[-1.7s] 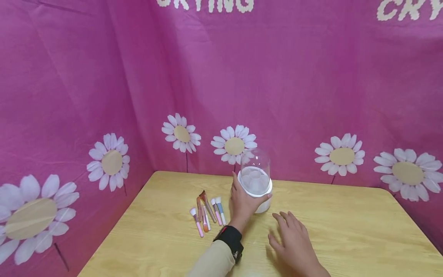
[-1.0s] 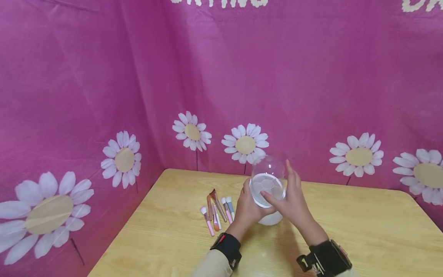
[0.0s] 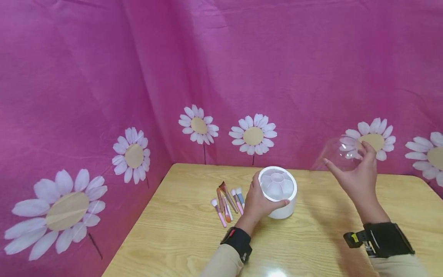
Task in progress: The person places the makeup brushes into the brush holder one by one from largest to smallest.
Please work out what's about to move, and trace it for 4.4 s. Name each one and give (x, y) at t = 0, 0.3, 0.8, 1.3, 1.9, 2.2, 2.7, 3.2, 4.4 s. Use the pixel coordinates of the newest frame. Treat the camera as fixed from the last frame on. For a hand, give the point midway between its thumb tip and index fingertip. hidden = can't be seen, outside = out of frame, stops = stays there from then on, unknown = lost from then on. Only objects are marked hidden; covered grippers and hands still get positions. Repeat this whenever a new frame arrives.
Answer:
clear dome lid: (337, 156) (336, 180) (324, 188) (324, 188) (324, 188) (324, 188) (325, 188) (327, 186) (332, 192)
gold wide-headed makeup brush: (229, 197) (229, 197) (229, 197) (229, 197) (229, 197) (228, 193) (232, 194) (254, 171) (300, 170)
left hand: (275, 183) (275, 183) (275, 182) (273, 179) (238, 188) (235, 201) (232, 197) (256, 178) (267, 179)
right hand: (340, 150) (338, 169) (326, 177) (327, 178) (326, 179) (326, 179) (326, 179) (327, 175) (298, 165)

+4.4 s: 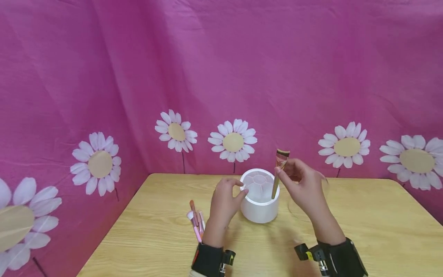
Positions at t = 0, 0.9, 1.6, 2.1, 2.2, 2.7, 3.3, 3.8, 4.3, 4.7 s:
white round brush holder: (260, 196) (260, 206) (261, 206) (264, 210) stops
gold wide-headed makeup brush: (278, 173) (279, 174) (273, 172) (269, 176) (269, 176) (268, 177) (265, 179) (265, 186) (263, 188) (262, 190)
left hand: (248, 185) (248, 197) (260, 195) (264, 201) stops
right hand: (278, 168) (279, 167) (273, 167) (270, 169) (270, 169) (269, 171) (266, 173) (266, 180) (266, 181) (266, 185)

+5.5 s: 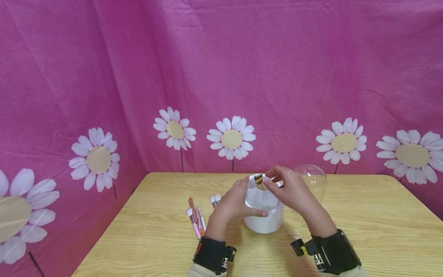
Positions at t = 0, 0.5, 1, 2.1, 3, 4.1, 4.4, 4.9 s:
blue and white makeup brush: (218, 198) (218, 198) (218, 198) (218, 198) (225, 213) (222, 192) (226, 182) (240, 170)
left hand: (262, 192) (259, 188) (257, 188) (199, 215) (229, 208) (222, 196) (227, 186) (241, 176)

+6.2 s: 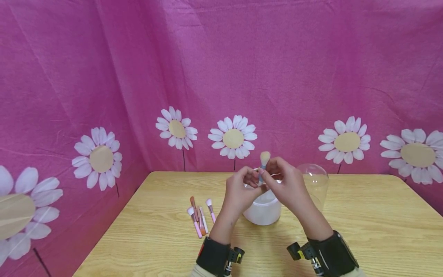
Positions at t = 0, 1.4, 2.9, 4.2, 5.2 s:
blue and white makeup brush: (262, 172) (273, 168) (270, 170) (271, 171) (270, 175)
left hand: (264, 180) (253, 186) (259, 191) (252, 189) (253, 190)
right hand: (264, 168) (273, 167) (270, 169) (270, 170) (269, 173)

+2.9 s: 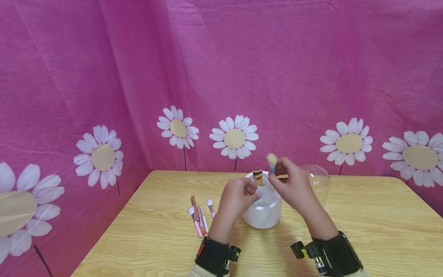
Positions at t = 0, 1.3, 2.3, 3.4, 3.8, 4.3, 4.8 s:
blue and white makeup brush: (272, 170) (273, 172) (271, 175) (272, 178) (275, 190) stops
right hand: (272, 170) (272, 170) (271, 173) (272, 175) (271, 175) (274, 172) (277, 182)

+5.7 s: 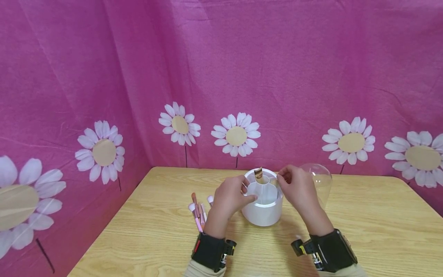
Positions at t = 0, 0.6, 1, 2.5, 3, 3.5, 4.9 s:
pink makeup brush with white bristles: (211, 201) (211, 201) (211, 201) (211, 201) (211, 201) (211, 201) (215, 192)
left hand: (254, 190) (252, 189) (250, 188) (250, 189) (244, 186) (218, 201) (222, 192)
right hand: (280, 175) (284, 175) (280, 182) stops

